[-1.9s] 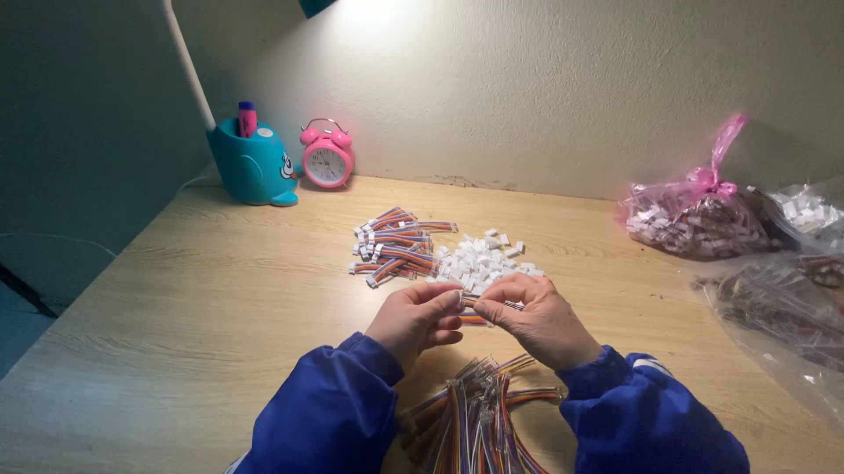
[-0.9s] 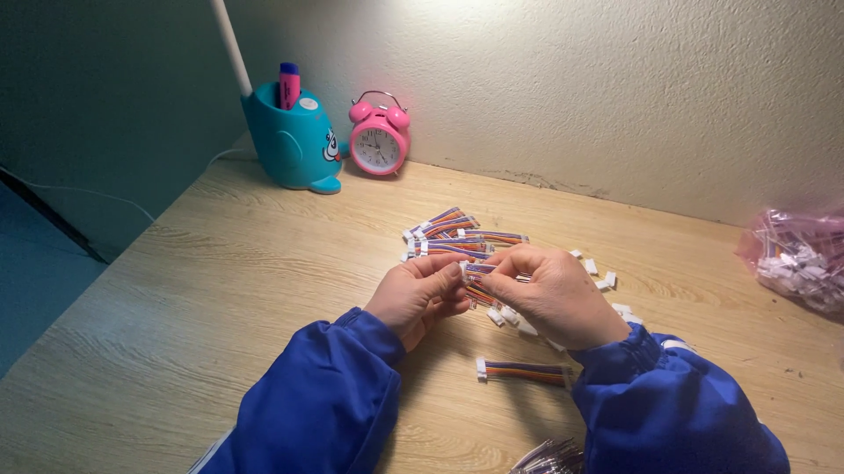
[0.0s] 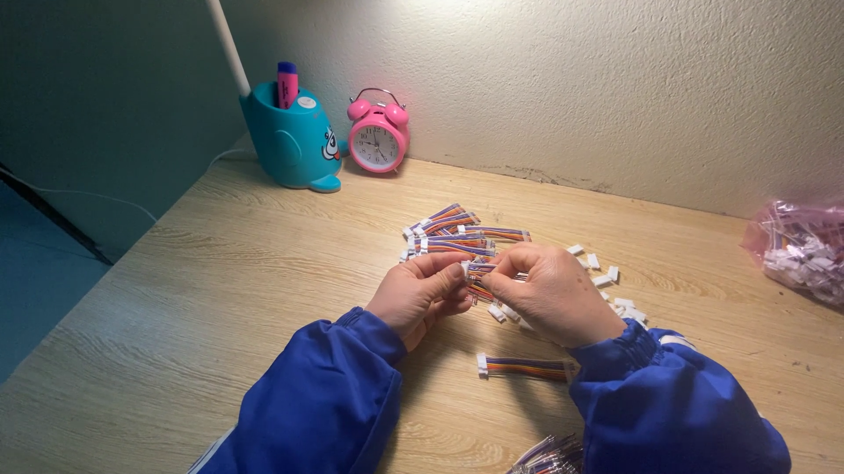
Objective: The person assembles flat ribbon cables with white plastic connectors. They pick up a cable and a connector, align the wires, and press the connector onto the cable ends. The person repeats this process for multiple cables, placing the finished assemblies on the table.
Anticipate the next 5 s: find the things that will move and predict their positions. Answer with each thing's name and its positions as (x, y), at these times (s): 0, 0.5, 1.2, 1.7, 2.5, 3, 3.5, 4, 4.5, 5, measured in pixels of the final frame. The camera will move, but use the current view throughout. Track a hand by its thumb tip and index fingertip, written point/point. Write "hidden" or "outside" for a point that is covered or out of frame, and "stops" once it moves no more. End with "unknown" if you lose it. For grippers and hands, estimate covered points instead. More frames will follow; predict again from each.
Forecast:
left hand: (461, 266)/(466, 257) (464, 266)/(468, 257) (480, 274)/(472, 257) (462, 271)/(469, 260) (465, 270)/(470, 258) stops

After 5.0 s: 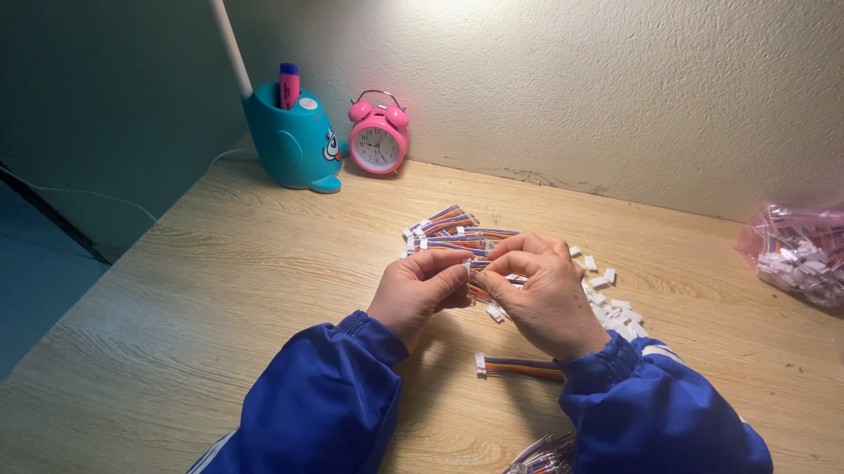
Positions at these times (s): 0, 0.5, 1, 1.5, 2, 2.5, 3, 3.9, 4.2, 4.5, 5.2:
ribbon cable with white connector: (487, 270) (489, 272) (490, 274) (497, 266) (526, 297) (565, 392) (560, 400) (561, 427) (559, 421) (565, 423) (564, 412)
left hand: (469, 269)/(470, 252) (468, 272)/(469, 256) (471, 274)/(471, 260) (462, 263)/(466, 249) (488, 286)/(489, 273) (519, 349)/(517, 332) (514, 357)/(517, 347) (546, 379)/(542, 368) (542, 376)/(539, 366) (532, 364)/(531, 357) (531, 364)/(530, 361)
right hand: (477, 274)/(484, 282) (477, 277)/(483, 284) (478, 276)/(483, 284) (484, 274)/(487, 263) (546, 292)/(545, 303) (588, 372)/(589, 408) (581, 385)/(576, 409) (554, 410)/(551, 426) (552, 410)/(551, 419) (554, 413)/(554, 423) (573, 400)/(569, 413)

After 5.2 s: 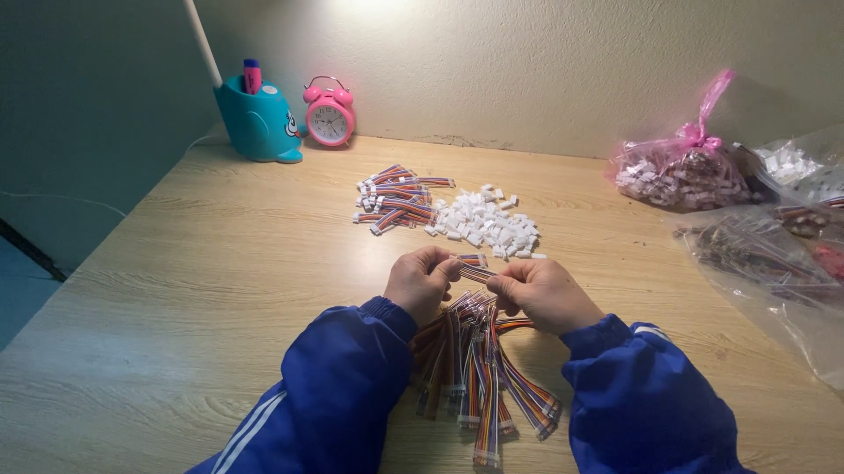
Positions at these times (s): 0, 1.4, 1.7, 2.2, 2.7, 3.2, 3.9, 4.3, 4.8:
ribbon cable with white connector: (476, 273) (425, 203) (391, 217) stops
multicolored ribbon cable: hidden hidden hidden (526, 394) (526, 394) (529, 386) (555, 296) (516, 277) (500, 234)
left hand: (460, 262)/(460, 262) (380, 220)/(383, 217) (424, 250)/(421, 236) (432, 271)/(428, 253) (424, 257)/(429, 245) (425, 255)/(431, 244) (442, 221)/(445, 208) (516, 291)/(513, 267) (467, 240)/(471, 218)
right hand: (490, 279)/(490, 292) (455, 199)/(462, 202) (472, 201)/(470, 200) (530, 290)/(519, 283) (522, 374)/(530, 369) (544, 422)/(560, 406) (586, 298)/(588, 280) (554, 270)/(550, 252) (526, 234)/(529, 222)

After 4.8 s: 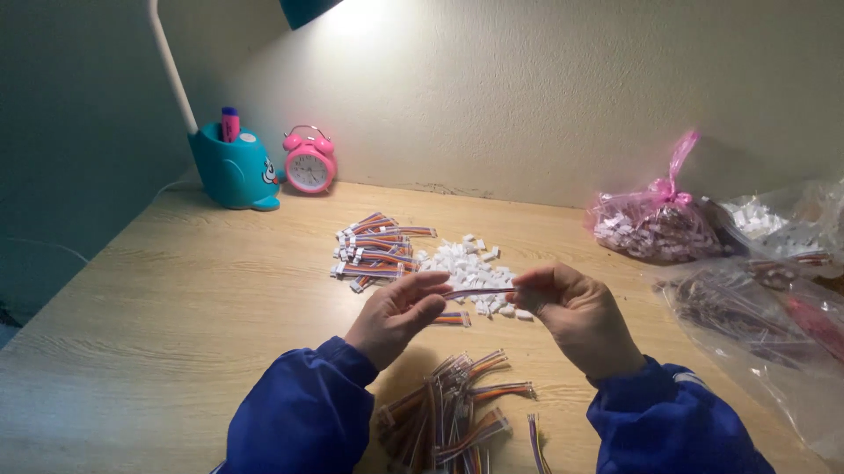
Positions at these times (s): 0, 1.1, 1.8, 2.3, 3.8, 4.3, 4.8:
multicolored ribbon cable: (480, 292) (469, 293) (463, 309) (465, 308) stops
left hand: (446, 300)/(451, 276) (464, 293)/(465, 305) (467, 322)/(467, 316) (463, 311)/(467, 312) (462, 302)/(464, 311) (464, 301)/(471, 307) (468, 319)/(464, 313)
right hand: (507, 296)/(509, 282) (475, 295)/(473, 291) (470, 297)/(470, 293) (472, 295)/(474, 297) (468, 293)/(474, 298) (474, 287)/(479, 294) (468, 289)/(473, 295)

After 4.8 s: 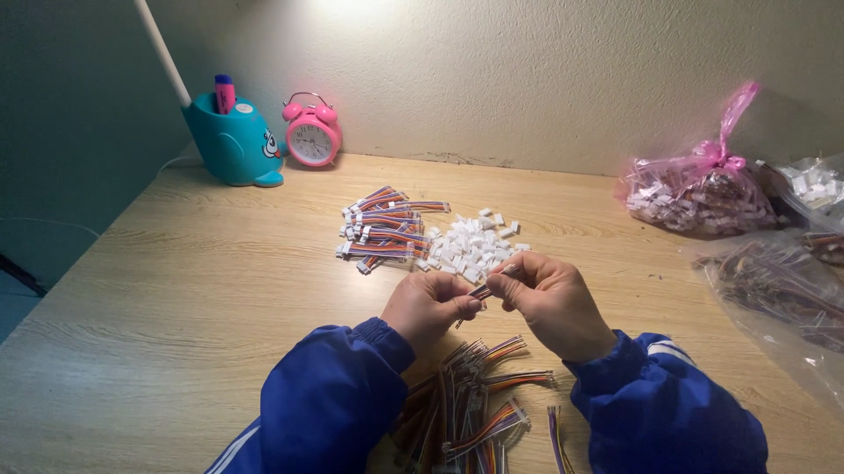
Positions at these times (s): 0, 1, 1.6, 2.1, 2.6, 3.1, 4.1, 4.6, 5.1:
multicolored ribbon cable: (484, 290) (496, 287) (497, 286) (498, 284) (499, 283) (500, 283) (499, 290) (498, 294) (497, 299)
left hand: (482, 303)/(478, 296) (488, 295)/(487, 297) (469, 288)/(468, 292) (470, 288)/(466, 290) (470, 286)/(465, 292) (473, 289)/(470, 291) (469, 295)/(465, 298) (465, 301)/(462, 304) (464, 304)/(458, 309)
right hand: (482, 273)/(488, 278) (493, 270)/(500, 278) (498, 265)/(509, 281) (504, 261)/(515, 282) (502, 260)/(513, 280) (503, 259)/(515, 281) (504, 272)/(517, 291) (512, 279)/(520, 292) (511, 286)/(518, 294)

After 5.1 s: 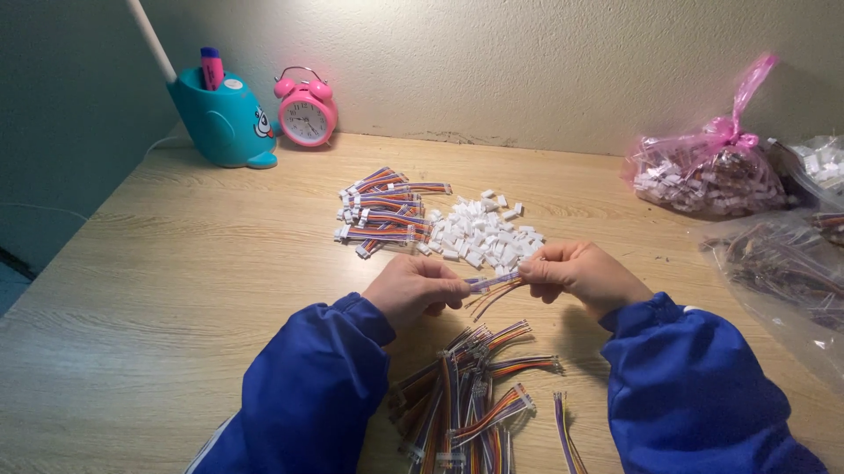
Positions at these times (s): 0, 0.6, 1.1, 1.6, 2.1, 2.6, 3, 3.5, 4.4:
multicolored ribbon cable: (502, 283) (501, 300) (500, 319) (512, 299) (536, 280) (531, 275) (494, 246) (476, 245) (478, 246)
left hand: (469, 288)/(462, 293) (472, 299)/(468, 299) (483, 310)/(478, 308) (446, 269)/(449, 262) (473, 271)/(473, 265) (482, 266)/(474, 257) (452, 228)/(456, 217) (445, 233)/(451, 228) (446, 234)/(451, 231)
right hand: (517, 270)/(524, 277) (494, 283)/(490, 276) (486, 305)/(482, 313) (505, 284)/(503, 294) (527, 264)/(527, 275) (522, 259)/(528, 273) (480, 232)/(487, 245) (466, 232)/(472, 243) (468, 234)/(475, 245)

